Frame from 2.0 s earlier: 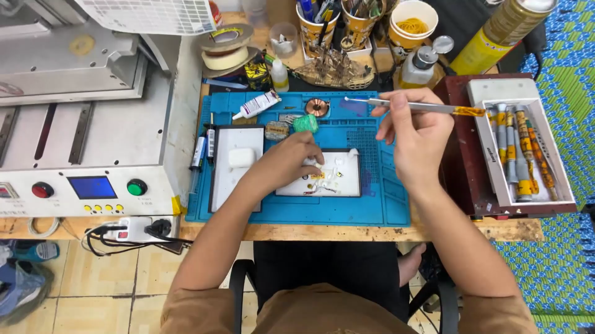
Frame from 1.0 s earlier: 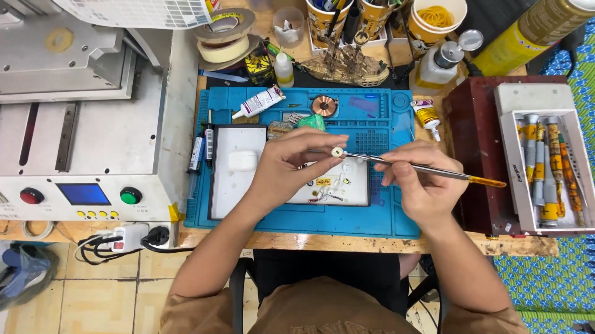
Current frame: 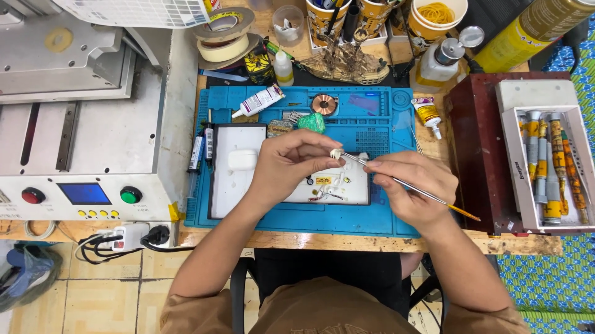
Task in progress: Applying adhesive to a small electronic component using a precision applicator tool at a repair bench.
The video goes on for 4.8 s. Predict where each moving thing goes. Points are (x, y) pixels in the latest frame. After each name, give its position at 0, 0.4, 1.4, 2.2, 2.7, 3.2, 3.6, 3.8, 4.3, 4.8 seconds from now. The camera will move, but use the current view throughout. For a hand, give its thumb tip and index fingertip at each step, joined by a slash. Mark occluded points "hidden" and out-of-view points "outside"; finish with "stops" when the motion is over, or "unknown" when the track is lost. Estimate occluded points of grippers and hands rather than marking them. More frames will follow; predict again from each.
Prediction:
metal applicator tool with orange taped end: (410, 186) (406, 191) (408, 198) (405, 197) (411, 194) (404, 198) (404, 196) (406, 196) (408, 194) (402, 198)

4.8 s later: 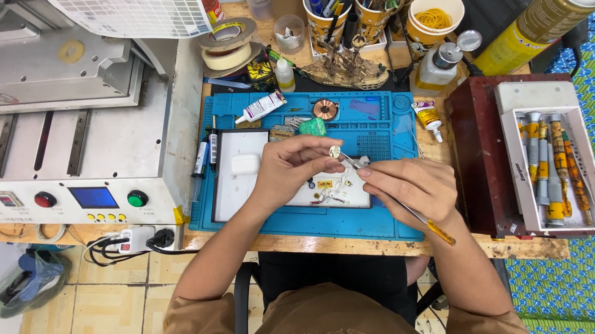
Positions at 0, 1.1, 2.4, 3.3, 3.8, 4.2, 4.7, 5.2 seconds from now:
metal applicator tool with orange taped end: (398, 199) (400, 194) stops

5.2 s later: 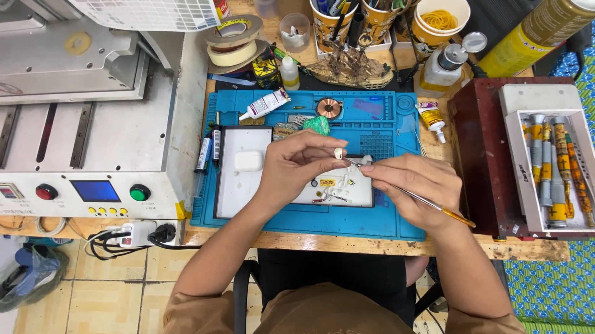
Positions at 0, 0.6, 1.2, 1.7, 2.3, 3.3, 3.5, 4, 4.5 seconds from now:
left hand: (342, 165)/(342, 142) (340, 159)/(342, 149) (334, 148)/(343, 142) (342, 163)/(345, 139) (344, 163)/(346, 141) (343, 161)/(345, 139) (342, 160)/(344, 139) (343, 162)/(343, 145) (345, 165)/(343, 149)

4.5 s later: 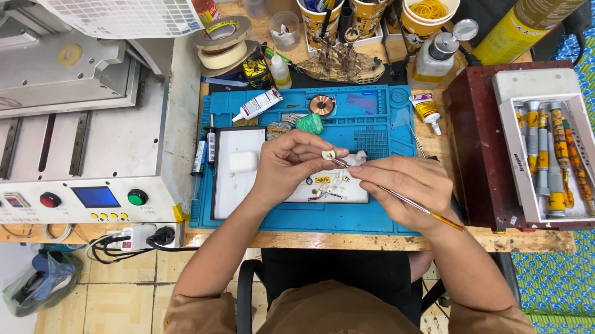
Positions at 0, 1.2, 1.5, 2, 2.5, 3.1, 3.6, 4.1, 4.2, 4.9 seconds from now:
metal applicator tool with orange taped end: (398, 194) (393, 193) (389, 193) (389, 193) (386, 197) (390, 196) (398, 193) (391, 196) (388, 198) (391, 194)
left hand: (334, 162)/(332, 147) (332, 154)/(327, 147) (332, 152)/(330, 147) (331, 153)/(328, 147) (337, 160)/(323, 152) (336, 161)/(326, 147) (331, 160)/(333, 141) (329, 155)/(334, 136) (328, 152)/(334, 134) (325, 149)/(335, 138)

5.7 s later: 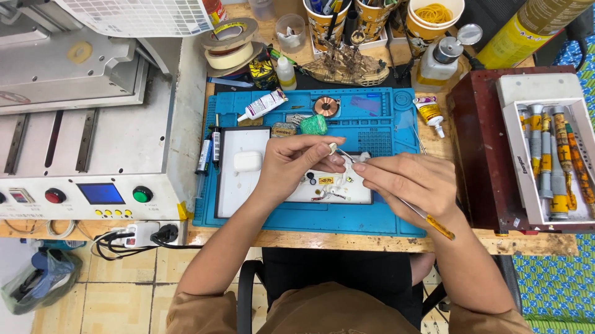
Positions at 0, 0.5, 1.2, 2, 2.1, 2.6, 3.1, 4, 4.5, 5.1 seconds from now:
metal applicator tool with orange taped end: (395, 195) (394, 192) (381, 194) (402, 181) (402, 180) (396, 190) (397, 189) (393, 195) (390, 197) (394, 189)
small white earbud component: (333, 148) (334, 147) (321, 133) (325, 152) (324, 152) (325, 148) stops
left hand: (329, 148)/(341, 138) (332, 148)/(343, 137) (321, 135)/(331, 122) (322, 155)/(335, 139) (323, 155)/(335, 141) (323, 154)/(331, 139) (326, 153)/(336, 131) stops
right hand: (366, 173)/(356, 170) (362, 172)/(355, 169) (345, 164)/(339, 164) (366, 167)/(356, 166) (367, 167)/(356, 166) (359, 171)/(350, 171) (361, 168)/(354, 166) (356, 174)/(350, 171) (352, 176)/(345, 171) (357, 169)/(350, 163)

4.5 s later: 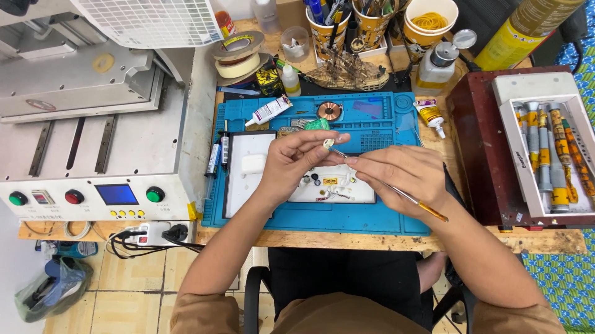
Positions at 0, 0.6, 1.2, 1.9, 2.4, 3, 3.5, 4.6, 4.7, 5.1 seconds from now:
metal applicator tool with orange taped end: (389, 186) (392, 178) (392, 178) (424, 166) (402, 183) (398, 182) (396, 186) (399, 185) stops
left hand: (327, 148)/(338, 133) (328, 147)/(337, 130) (330, 148)/(339, 131) (333, 154)/(333, 133) (335, 163)/(333, 136) stops
right hand: (353, 168)/(345, 163) (357, 160)/(350, 156) (356, 158)/(350, 158) (394, 155)/(381, 152) (367, 169)/(364, 167) (364, 168)/(359, 167) (362, 172)/(356, 171) (360, 171)/(353, 168) (364, 168)/(357, 168) (367, 170)/(360, 169)

